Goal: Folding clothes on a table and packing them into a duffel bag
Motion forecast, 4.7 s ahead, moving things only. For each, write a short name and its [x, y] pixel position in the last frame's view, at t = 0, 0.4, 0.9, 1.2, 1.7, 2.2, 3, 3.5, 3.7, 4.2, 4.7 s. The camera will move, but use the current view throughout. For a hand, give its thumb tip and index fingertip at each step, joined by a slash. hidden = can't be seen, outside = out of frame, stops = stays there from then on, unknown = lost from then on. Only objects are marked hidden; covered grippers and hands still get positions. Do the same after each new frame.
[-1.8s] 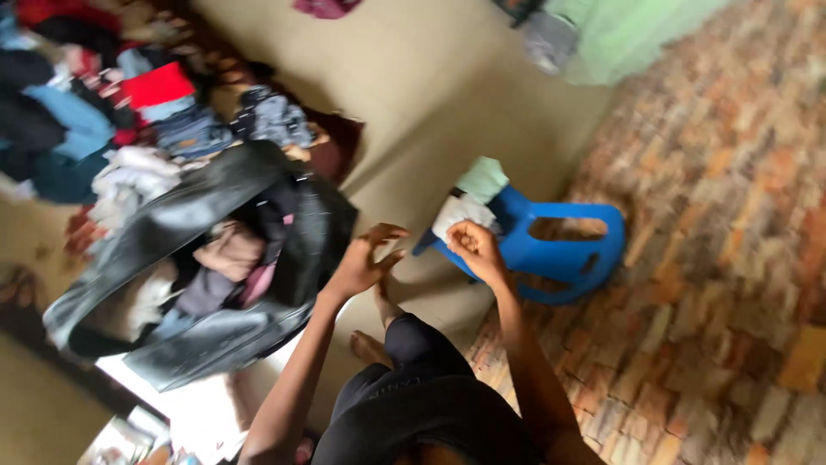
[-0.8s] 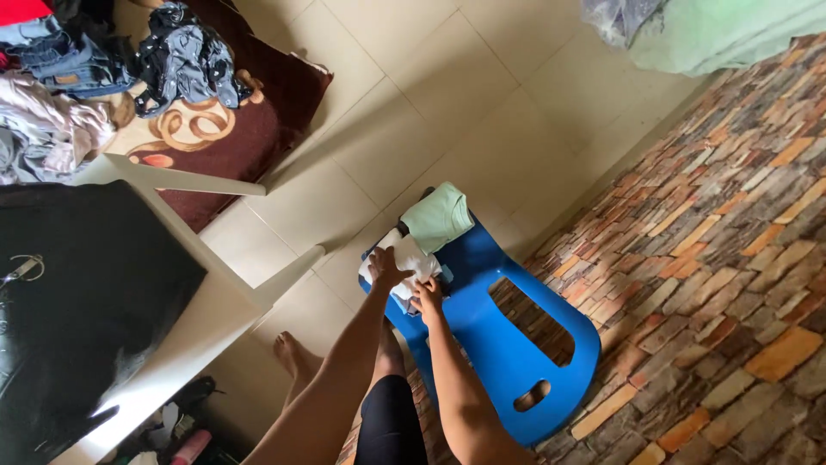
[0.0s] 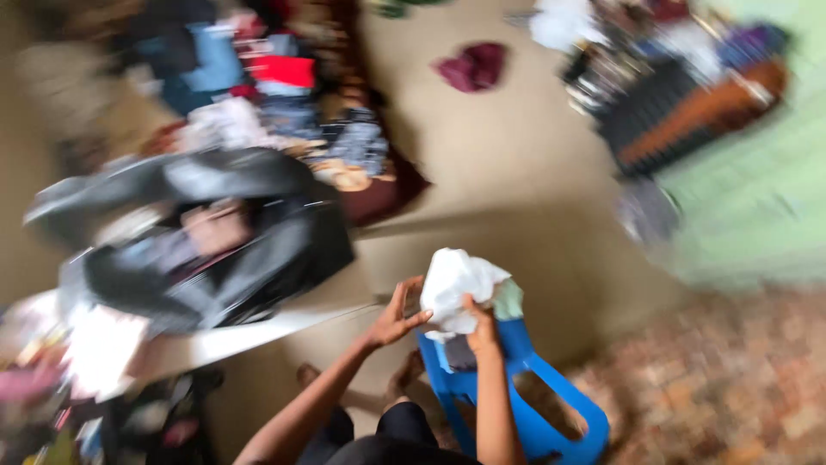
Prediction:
black leather duffel bag: [200, 239] [253, 222] [265, 235] [281, 250] [273, 258] [273, 257] [237, 253] stops
folded white garment: [458, 287] [351, 262] [220, 198] [248, 220] [224, 223] [203, 227] [210, 229] stops
folded white garment: [449, 319] [449, 319] [449, 319] [449, 319] [449, 319] [449, 319] [449, 319] [449, 319] [463, 329] [457, 342] [432, 301]
left hand: [435, 316]/[426, 279] [233, 281]/[208, 274] [273, 316]/[259, 303] [211, 261]/[197, 241] [136, 157]/[157, 164] [135, 157]/[154, 169] [338, 352]/[392, 336] [456, 346]/[449, 325] [469, 336]/[462, 305] [471, 346]/[457, 319] [433, 313]/[425, 303]
right hand: [466, 291]/[468, 282] [360, 256]/[352, 253] [209, 187]/[211, 193] [251, 234]/[249, 207] [210, 202]/[223, 209] [196, 216]/[209, 204] [445, 379]/[451, 374] [474, 375]/[479, 375] [473, 360]/[477, 356] [467, 357]/[475, 350] [430, 293]/[442, 289]

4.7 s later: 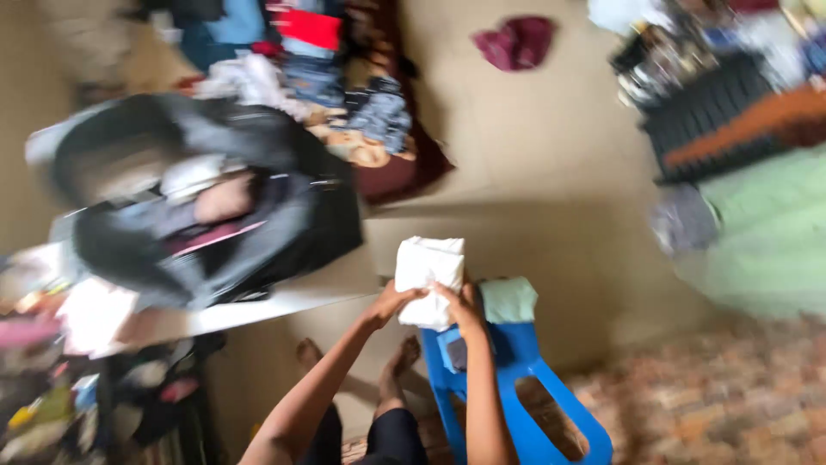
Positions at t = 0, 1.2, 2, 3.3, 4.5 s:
black leather duffel bag: [206, 200] [271, 233] [247, 229] [240, 210] [240, 210]
folded white garment: [430, 279] [290, 188] [249, 185] hidden [254, 173]
folded light blue garment: [447, 349] hidden hidden [434, 344] [369, 258]
folded dark grey garment: [458, 353] hidden hidden [462, 356] [440, 301]
left hand: [427, 292]/[421, 280] [217, 121]/[217, 129] [208, 135]/[205, 147] [467, 352]/[453, 327] [328, 283]/[320, 273]
right hand: [425, 270]/[441, 267] [291, 155]/[298, 164] [213, 212]/[217, 161] [463, 345]/[480, 354] [452, 305]/[448, 298]

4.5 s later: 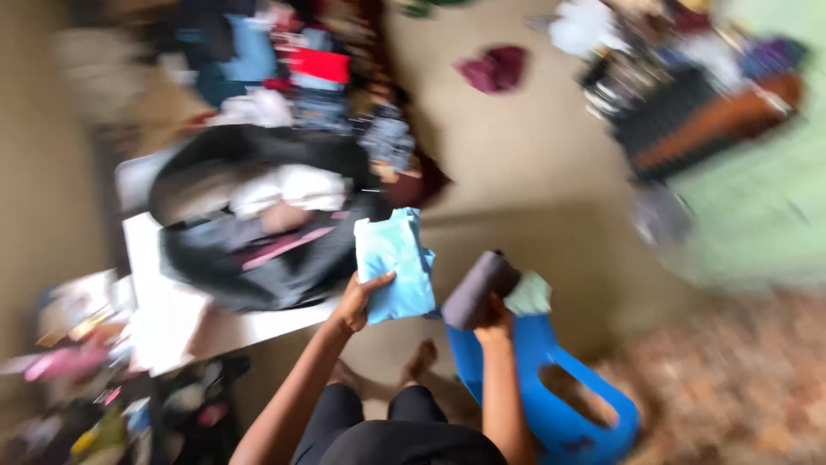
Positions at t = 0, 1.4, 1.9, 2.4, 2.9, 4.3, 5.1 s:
black leather duffel bag: [265, 217] [332, 231] [321, 226] [320, 223] [309, 229] [271, 231] [271, 231]
folded light blue garment: [394, 266] [264, 313] [243, 310] [254, 307] [246, 304] [275, 255] [247, 239]
folded dark grey garment: [479, 291] [193, 190] [182, 224] [185, 233] [209, 238] [171, 237] [171, 237]
left hand: [402, 271]/[388, 266] [260, 310]/[263, 300] [238, 310]/[240, 293] [248, 306]/[258, 292] [240, 304]/[245, 284] [265, 275]/[266, 238] [453, 326]/[454, 318]
right hand: [492, 293]/[487, 287] [235, 209]/[228, 181] [205, 240]/[216, 223] [211, 252]/[207, 247] [220, 267]/[204, 247] [289, 262]/[294, 246] [477, 370]/[483, 367]

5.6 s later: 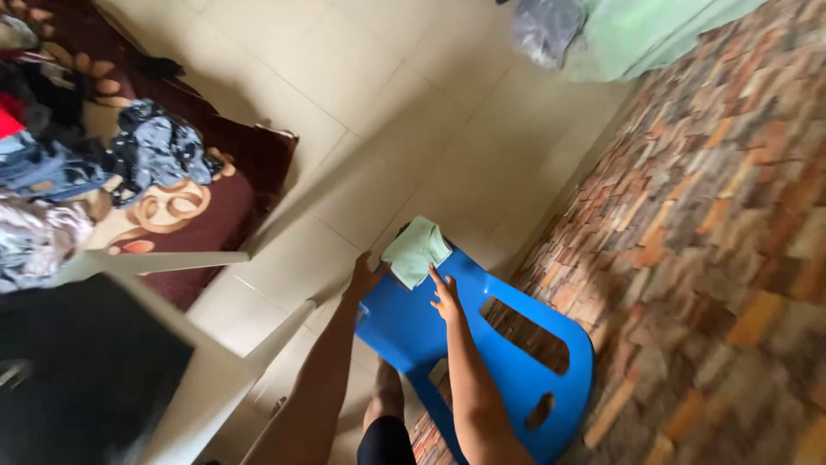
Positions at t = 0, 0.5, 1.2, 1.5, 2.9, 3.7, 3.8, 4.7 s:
black leather duffel bag: [80, 368] [80, 368] [80, 368] [80, 368] [99, 408] [49, 433] [51, 433] [88, 357]
folded mint green garment: [416, 251] [420, 258] [189, 421] outside outside outside outside outside
left hand: [393, 260]/[370, 249] [427, 245]/[419, 257] [110, 450]/[170, 389] outside outside [22, 431]/outside [14, 413]/outside outside
right hand: [427, 260]/[447, 274] [420, 261]/[425, 263] [245, 396]/[257, 340] outside/[150, 463] outside outside outside outside

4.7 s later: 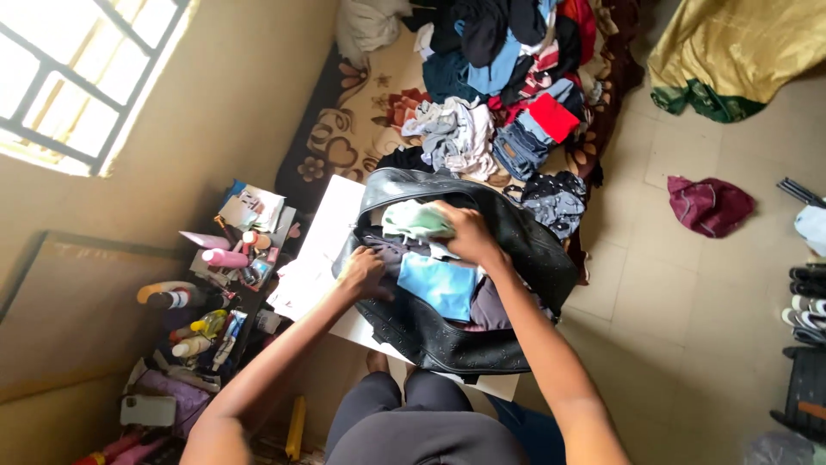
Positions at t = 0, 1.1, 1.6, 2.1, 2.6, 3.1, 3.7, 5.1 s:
black leather duffel bag: [458, 271] [448, 278] [454, 278] [437, 286] [437, 286] [437, 286] [437, 286] [441, 274]
folded mint green garment: [417, 220] [411, 249] stops
left hand: [392, 303]/[378, 275] [383, 280]/[382, 271] [384, 264]/[378, 260] [343, 257]/[339, 244] [311, 299]/[306, 291] [377, 383]/[390, 356] [481, 406]/[491, 398] [561, 319]/[557, 319]
right hand: [440, 245]/[431, 206] [448, 261]/[463, 225] [460, 229]/[441, 225] [470, 287]/[468, 266] [585, 418]/[600, 415] outside [554, 359]/[565, 346] [551, 311]/[553, 302]

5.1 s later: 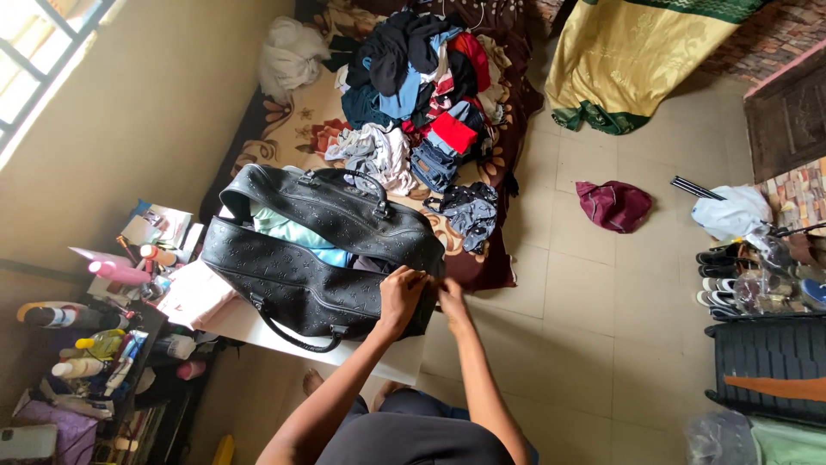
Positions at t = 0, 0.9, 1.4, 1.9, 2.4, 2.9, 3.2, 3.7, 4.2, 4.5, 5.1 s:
left hand: [427, 278]/[423, 279] [285, 231]/[278, 238] [260, 220]/[249, 227] [220, 205]/[217, 210] [252, 224]/[250, 231] [209, 238]/[217, 251] [213, 225]/[222, 238] [204, 237]/[219, 253] [252, 281]/[275, 306] [272, 267]/[284, 283] [298, 212]/[319, 213]
right hand: [431, 280]/[438, 276] [457, 284]/[453, 293] [323, 237]/[327, 225] [269, 236]/[273, 216] [271, 236]/[269, 220] [343, 170]/[357, 152] [338, 179]/[351, 163] [353, 181]/[393, 165] [295, 316]/[319, 288] [293, 287]/[312, 282] [305, 256]/[323, 256]

